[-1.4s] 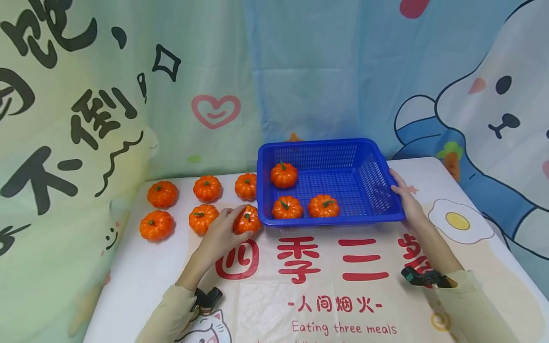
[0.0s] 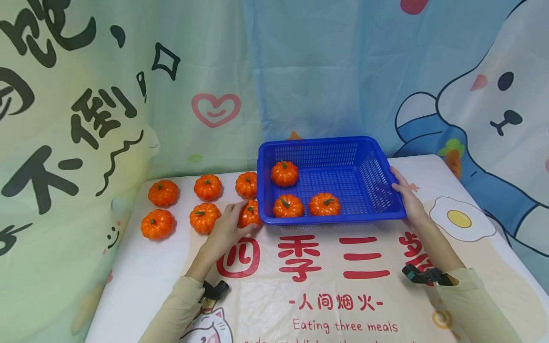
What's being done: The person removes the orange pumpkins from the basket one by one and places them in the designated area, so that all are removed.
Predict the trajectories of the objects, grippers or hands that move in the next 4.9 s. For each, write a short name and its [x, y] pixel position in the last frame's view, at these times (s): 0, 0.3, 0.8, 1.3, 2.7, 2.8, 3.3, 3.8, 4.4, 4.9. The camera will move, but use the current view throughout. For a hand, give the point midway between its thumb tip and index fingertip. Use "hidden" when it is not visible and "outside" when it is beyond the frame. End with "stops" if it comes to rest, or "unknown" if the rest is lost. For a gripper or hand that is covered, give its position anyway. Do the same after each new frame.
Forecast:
small orange pumpkin: [284, 173] [284, 173] [284, 173] [284, 173] [298, 179] [299, 180] [302, 180] [316, 168] [297, 202] [260, 239]
left hand: [260, 212] [257, 210] [254, 196] [278, 156] [304, 172] [306, 173] [310, 174] [323, 163] [305, 194] [268, 231]

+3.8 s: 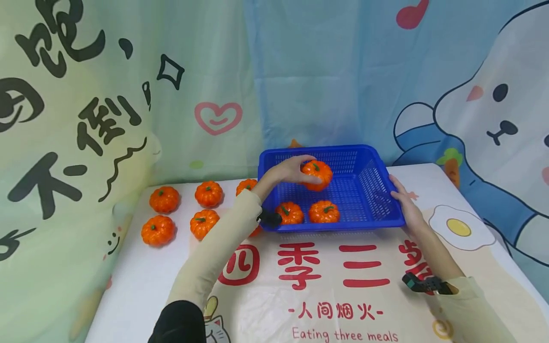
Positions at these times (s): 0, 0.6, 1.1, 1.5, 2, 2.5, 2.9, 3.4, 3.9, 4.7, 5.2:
small orange pumpkin: [316, 175] [297, 208] [260, 244] [250, 258] [204, 263] [152, 267] stops
left hand: [323, 170] [304, 200] [267, 237] [257, 248] [215, 253] [160, 260] [156, 261] [155, 260] [140, 254] [190, 252] [223, 257]

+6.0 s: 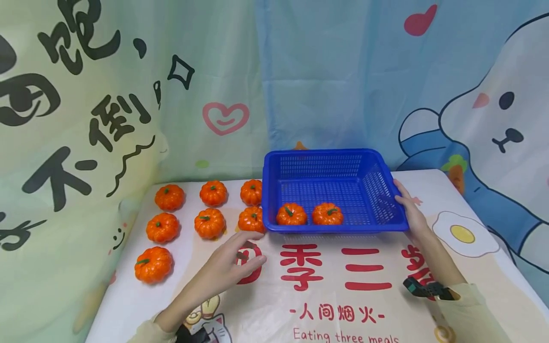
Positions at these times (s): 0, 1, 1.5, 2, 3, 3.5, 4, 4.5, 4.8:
small orange pumpkin: [327, 215] [327, 215] [327, 215] [327, 216] [328, 214] [332, 206] [322, 235] [305, 264] [290, 265]
left hand: [273, 244] [339, 178] [339, 200] [339, 211] [337, 211] [339, 205] [330, 233] [314, 261] [295, 261]

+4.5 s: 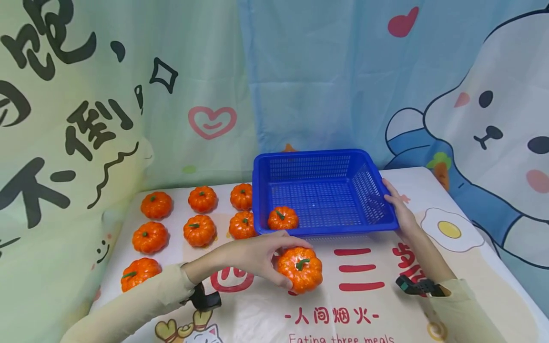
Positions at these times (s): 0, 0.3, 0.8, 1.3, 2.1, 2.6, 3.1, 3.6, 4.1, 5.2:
small orange pumpkin: [298, 270] [283, 271] [231, 269] [194, 270] stops
left hand: [307, 265] [289, 265] [241, 264] [204, 264] [199, 265] [197, 261] [216, 256] [236, 257] [251, 249] [300, 205]

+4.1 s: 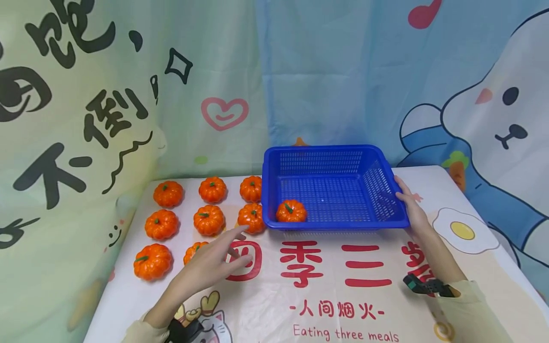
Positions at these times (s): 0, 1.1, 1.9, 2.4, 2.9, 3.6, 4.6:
small orange pumpkin: [291, 212] [291, 212] [294, 214] [295, 214] [299, 214] [302, 234] [249, 260]
left hand: [259, 241] [309, 200] [303, 210] [304, 211] [309, 212] [310, 232] [263, 259]

